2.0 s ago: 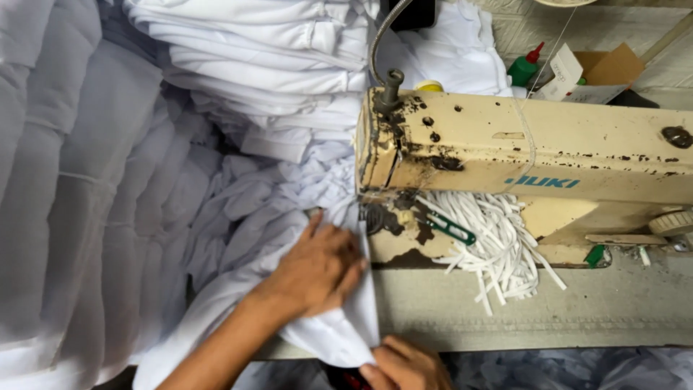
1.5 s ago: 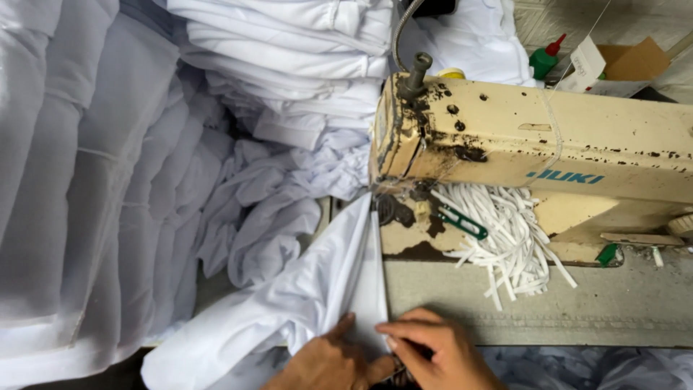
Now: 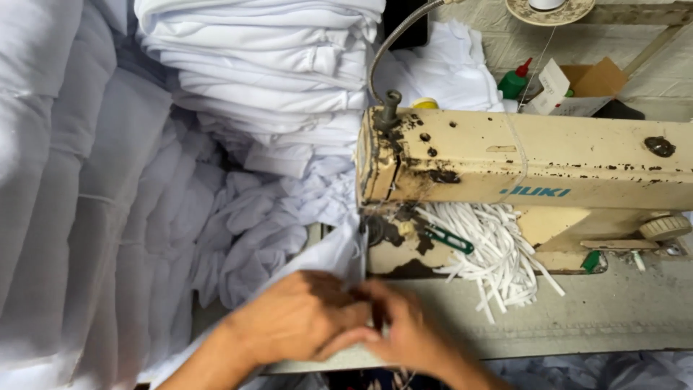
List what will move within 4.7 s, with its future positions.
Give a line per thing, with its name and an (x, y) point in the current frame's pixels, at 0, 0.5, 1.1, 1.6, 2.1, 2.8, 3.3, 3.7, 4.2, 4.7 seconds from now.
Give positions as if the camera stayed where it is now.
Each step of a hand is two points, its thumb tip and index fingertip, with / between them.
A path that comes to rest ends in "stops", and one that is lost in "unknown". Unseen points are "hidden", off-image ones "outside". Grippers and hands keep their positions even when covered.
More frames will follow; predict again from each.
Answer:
white fabric piece: (309, 271) (294, 303) (284, 305) (307, 296) (302, 276) (300, 315) (300, 304) (315, 285) (291, 289) (292, 295)
left hand: (371, 329)/(360, 313) (358, 361)/(365, 344) (363, 315)/(353, 303) (336, 258)/(353, 241) (344, 337)/(346, 331) (357, 380)/(381, 359) (345, 310)/(361, 287) (343, 282)/(365, 258) (331, 375)/(323, 358) (355, 315)/(373, 292)
right hand: (343, 337)/(349, 304) (387, 347)/(383, 352) (371, 363)/(364, 357) (375, 292)/(365, 291) (359, 320)/(347, 285) (383, 347)/(385, 290) (371, 369)/(368, 366) (373, 318)/(365, 312) (377, 316)/(361, 289) (378, 380)/(368, 374)

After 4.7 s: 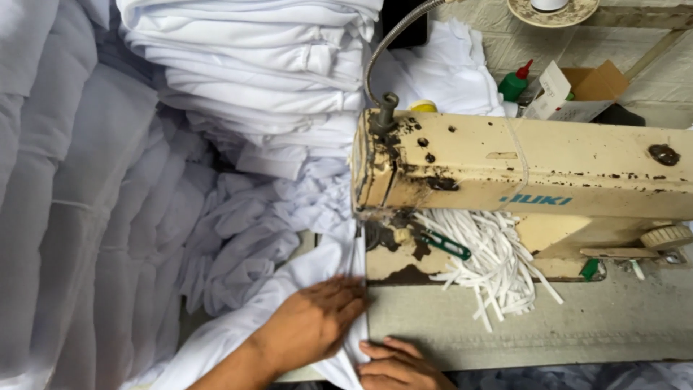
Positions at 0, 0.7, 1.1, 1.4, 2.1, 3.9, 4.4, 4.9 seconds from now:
white fabric piece: (287, 298) (309, 274) (279, 303) (290, 288) (291, 256) (239, 321) stops
left hand: (350, 321)/(369, 297) (315, 282)/(336, 275) (347, 319)/(359, 296) (347, 310)/(367, 285) (306, 265)/(329, 248) outside outside outside
right hand: (373, 388)/(362, 381) (356, 280)/(347, 278) (359, 376)/(358, 371) (369, 354)/(361, 345) (335, 371)/(321, 327) unknown

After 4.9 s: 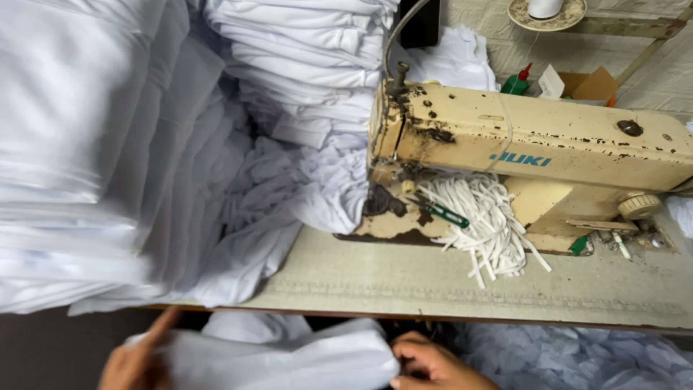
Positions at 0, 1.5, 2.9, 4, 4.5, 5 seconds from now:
white fabric piece: (281, 358) (372, 275) (372, 275) (372, 275) (372, 270) (372, 267)
white elastic strip: hidden (484, 242) (359, 319) (368, 286) (369, 266) (371, 269)
left hand: (187, 328)/(193, 339) (351, 192)/(355, 189) (335, 280)/(339, 252) (365, 217)/(362, 218) (361, 211)/(357, 205) (364, 215)/(364, 207)
right hand: (394, 386)/(385, 356) (491, 248)/(489, 248) (396, 276)/(390, 269) (378, 226)/(377, 226) (371, 216)/(383, 211) (378, 222)/(378, 214)

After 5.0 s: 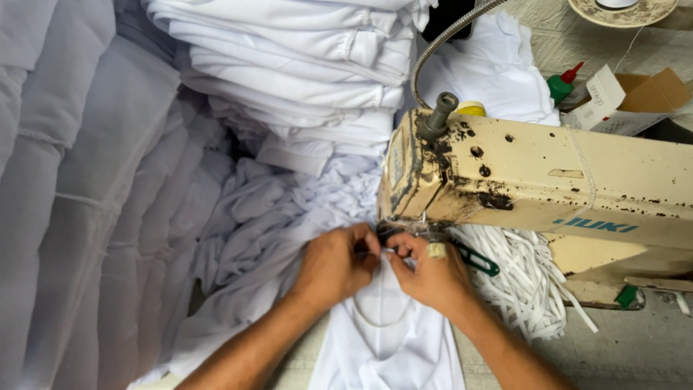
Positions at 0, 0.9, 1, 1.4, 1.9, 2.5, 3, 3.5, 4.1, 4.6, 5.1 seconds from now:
white fabric piece: (384, 330) (384, 326) (383, 327) (380, 326) (398, 342) (376, 337) (342, 322) (344, 315) outside outside (377, 370)
bunch of crumpled white fabric pieces: (281, 211) (281, 211) (281, 211) (281, 211) (281, 211) (281, 211) (281, 211) (279, 201) (337, 316) hidden hidden
white elastic strip: (381, 325) (381, 296) (380, 290) (379, 287) hidden hidden hidden hidden hidden hidden hidden
green thread snips: (475, 259) (475, 259) (475, 259) (475, 259) (475, 259) (474, 269) (444, 252) (449, 245) (466, 248) stops
left hand: (374, 259)/(374, 248) (356, 255)/(370, 252) (356, 250)/(370, 250) (357, 245)/(369, 252) (413, 280)/(391, 231) (388, 279)/(391, 246) (371, 267)/(380, 260) (355, 259)/(374, 241) (322, 361)/(306, 297) outside (364, 336)/(353, 326)
right hand: (389, 259)/(388, 247) (405, 250)/(381, 250) (403, 250)/(380, 248) (401, 245)/(381, 241) (620, 272)/(625, 264) (461, 272)/(459, 252) (413, 255)/(429, 247) (427, 246)/(443, 245) outside/(363, 380) unknown

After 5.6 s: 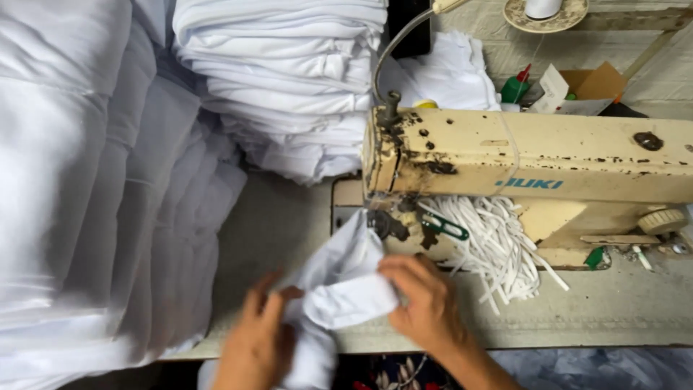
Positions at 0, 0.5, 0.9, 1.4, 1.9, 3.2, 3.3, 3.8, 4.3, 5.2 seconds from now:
white fabric piece: (330, 287) (304, 268) (302, 287) (303, 274) (306, 257) (316, 298) (315, 297) (311, 267) (315, 253) (319, 293)
left hand: (285, 326)/(295, 292) (371, 269)/(348, 265) (372, 371)/(380, 361) (353, 298)/(372, 274) (349, 249)/(366, 234) (371, 372)/(384, 364) (369, 376)/(379, 369) (362, 296)/(376, 276) (332, 248)/(340, 239) (367, 372)/(380, 364)
right hand: (381, 283)/(376, 274) (372, 339)/(366, 337) (388, 343)/(383, 304) (379, 346)/(372, 344) (379, 290)/(370, 286) (389, 343)/(390, 306) (387, 346)/(380, 323) (377, 338)/(372, 334) (374, 257)/(364, 251) (392, 348)/(385, 315)

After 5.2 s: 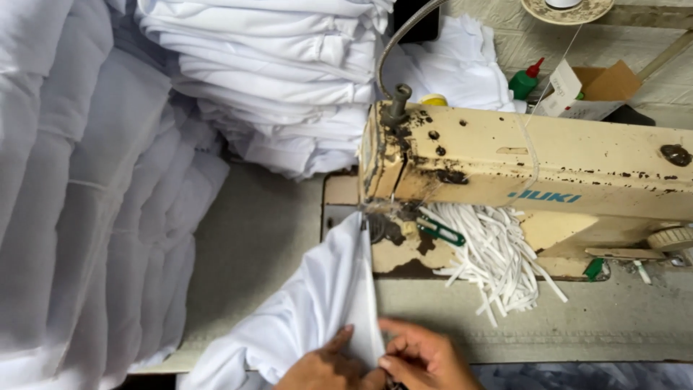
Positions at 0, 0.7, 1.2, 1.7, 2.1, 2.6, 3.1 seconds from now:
white fabric piece: (309, 303) (301, 263) (304, 265) (303, 286) (306, 261) (312, 276) (310, 263)
left hand: (357, 385)/(372, 377) (350, 291)/(368, 271) (333, 343)/(325, 334) (355, 320)/(371, 292) (343, 279)/(365, 252) (371, 327)/(349, 323) (355, 287)/(367, 270)
right hand: (384, 360)/(378, 324) (370, 328)/(363, 327) (379, 295)/(360, 272) (379, 381)/(367, 378) (367, 311)/(366, 313) (363, 358)/(357, 345) (370, 323)/(361, 316)

